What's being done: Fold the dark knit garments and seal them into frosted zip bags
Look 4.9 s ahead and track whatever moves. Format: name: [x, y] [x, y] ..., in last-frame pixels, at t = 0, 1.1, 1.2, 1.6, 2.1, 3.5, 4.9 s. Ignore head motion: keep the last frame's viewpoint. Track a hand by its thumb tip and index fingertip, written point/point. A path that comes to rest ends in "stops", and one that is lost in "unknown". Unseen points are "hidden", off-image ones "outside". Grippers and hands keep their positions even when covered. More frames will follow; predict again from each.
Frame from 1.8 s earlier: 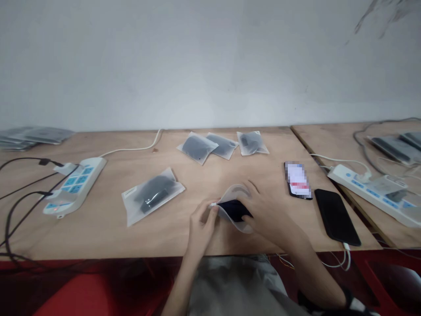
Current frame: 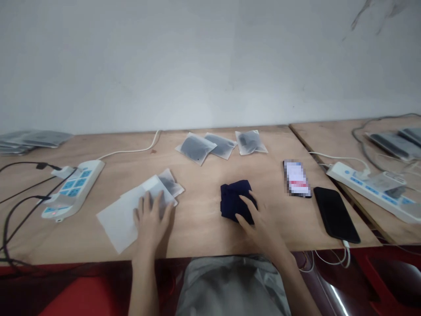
navy knit garment: [237, 201] [240, 200] [249, 198] [237, 204] [237, 204] hidden [233, 206]
right hand: [240, 214]/[241, 196] [253, 200]/[249, 195] [270, 198]/[269, 195] [272, 209]/[269, 201] [258, 212]/[252, 206] [312, 161]/[315, 156] [236, 174]/[234, 170]

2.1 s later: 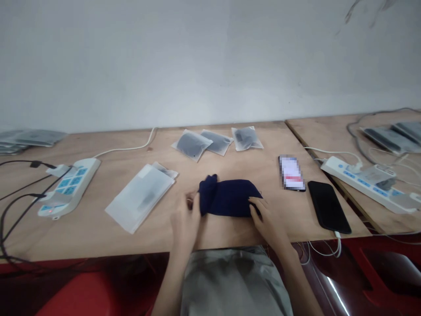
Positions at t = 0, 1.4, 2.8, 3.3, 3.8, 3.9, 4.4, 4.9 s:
frosted zip bag: [217, 142] [217, 142] [217, 142] [227, 143] [243, 145] [238, 160] [226, 183] [215, 194]
navy knit garment: [216, 142] [216, 142] [216, 142] [225, 143] [240, 145] [236, 160] [231, 185] [227, 197]
left hand: [197, 196]/[196, 196] [149, 170]/[144, 163] [213, 202]/[207, 182] [213, 203]/[207, 183] [198, 189]/[198, 179] [202, 187]/[202, 174] [230, 171]/[235, 167] [231, 184]/[235, 186]
right hand: [253, 206]/[247, 200] [302, 154]/[305, 149] [231, 170]/[230, 166] unknown

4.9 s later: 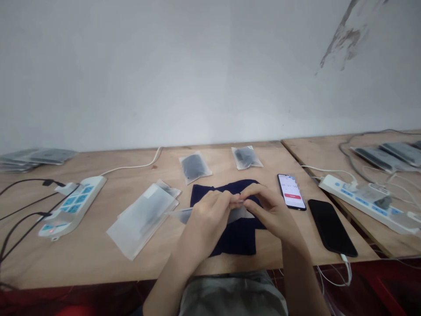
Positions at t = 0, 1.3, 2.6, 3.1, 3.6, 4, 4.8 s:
frosted zip bag: [220, 212] [229, 224] [147, 214] [136, 217] stops
navy knit garment: [232, 215] [228, 225] [238, 222] [237, 223] [234, 225] [230, 224] [247, 218]
left hand: [234, 203]/[237, 204] [208, 224]/[209, 223] [136, 207]/[131, 213] [157, 212]/[155, 206] [224, 222]/[218, 212] [216, 212]/[215, 207] [232, 211]/[225, 203]
right hand: [243, 200]/[241, 200] [242, 225]/[233, 216] [245, 205]/[244, 201] [244, 215]/[248, 209] [243, 223]/[241, 206] [246, 226]/[236, 216] [269, 222]/[261, 214]

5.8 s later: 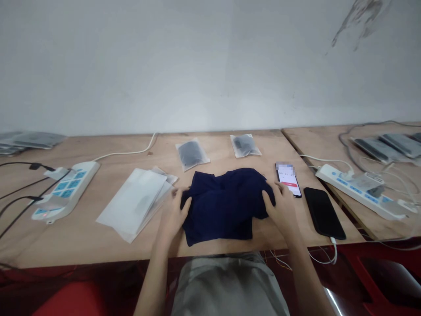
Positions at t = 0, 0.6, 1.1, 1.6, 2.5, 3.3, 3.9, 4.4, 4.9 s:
navy knit garment: [227, 208] [221, 211] hidden hidden hidden [237, 215] [231, 202] [229, 199] [229, 199]
frosted zip bag: [245, 146] [245, 146] [245, 146] [245, 146] [245, 146] [245, 146] [245, 146] [245, 146] [236, 142]
navy knit garment: [245, 145] [245, 145] [245, 145] [245, 145] [245, 145] [245, 145] [245, 145] [245, 145] [237, 142]
left hand: [191, 198]/[190, 190] [185, 195]/[190, 188] [170, 196]/[173, 195] [169, 192]/[168, 186] [182, 212]/[184, 211] [194, 172]/[190, 170] [221, 208]/[213, 187] stops
right hand: [265, 193]/[266, 182] [271, 186]/[269, 184] [291, 216]/[288, 214] [294, 208]/[296, 206] [283, 202]/[282, 198] [265, 157]/[266, 161] [241, 196]/[242, 183] [244, 165]/[242, 161] [251, 137]/[248, 135]

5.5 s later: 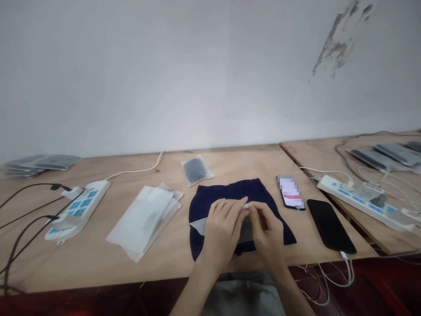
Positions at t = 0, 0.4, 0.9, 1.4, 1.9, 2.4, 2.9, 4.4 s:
frosted zip bag: [227, 225] [241, 223] [242, 211] [241, 219] [235, 222] [232, 224] [229, 227] [142, 216]
navy knit garment: [242, 230] [246, 224] [242, 215] [240, 221] [233, 224] [232, 226] [229, 228] [243, 224]
left hand: [243, 213]/[248, 203] [235, 217]/[243, 212] [207, 219]/[212, 215] [213, 218]/[216, 214] [212, 225]/[214, 219] [207, 220]/[209, 221] [207, 223]/[210, 227] [154, 214]/[148, 205]
right hand: [251, 209]/[245, 209] [266, 202]/[260, 205] [274, 188]/[270, 191] [269, 214]/[262, 206] [240, 220]/[236, 216] [236, 219]/[234, 219] [233, 220]/[229, 222] [231, 219]/[238, 203]

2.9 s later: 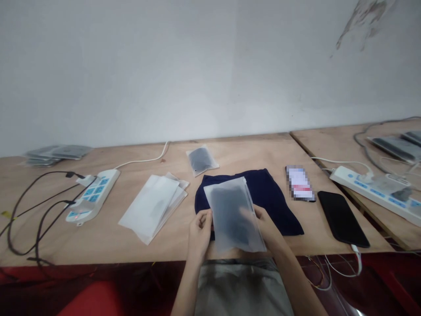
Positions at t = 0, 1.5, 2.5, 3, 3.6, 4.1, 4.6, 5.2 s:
frosted zip bag: [234, 216] [149, 203] [147, 206] stops
navy knit garment: [234, 217] [249, 212] [252, 213] [244, 206] [243, 206] [242, 211] [252, 206] [237, 212]
left hand: [212, 211]/[215, 215] [160, 201]/[154, 192] [223, 199]/[222, 197] [213, 199]/[209, 197] [199, 206]/[191, 192] [202, 218]/[204, 214] [165, 172]/[166, 164] [204, 174]/[196, 168]
right hand: [238, 209]/[234, 211] [236, 208]/[243, 193] unknown

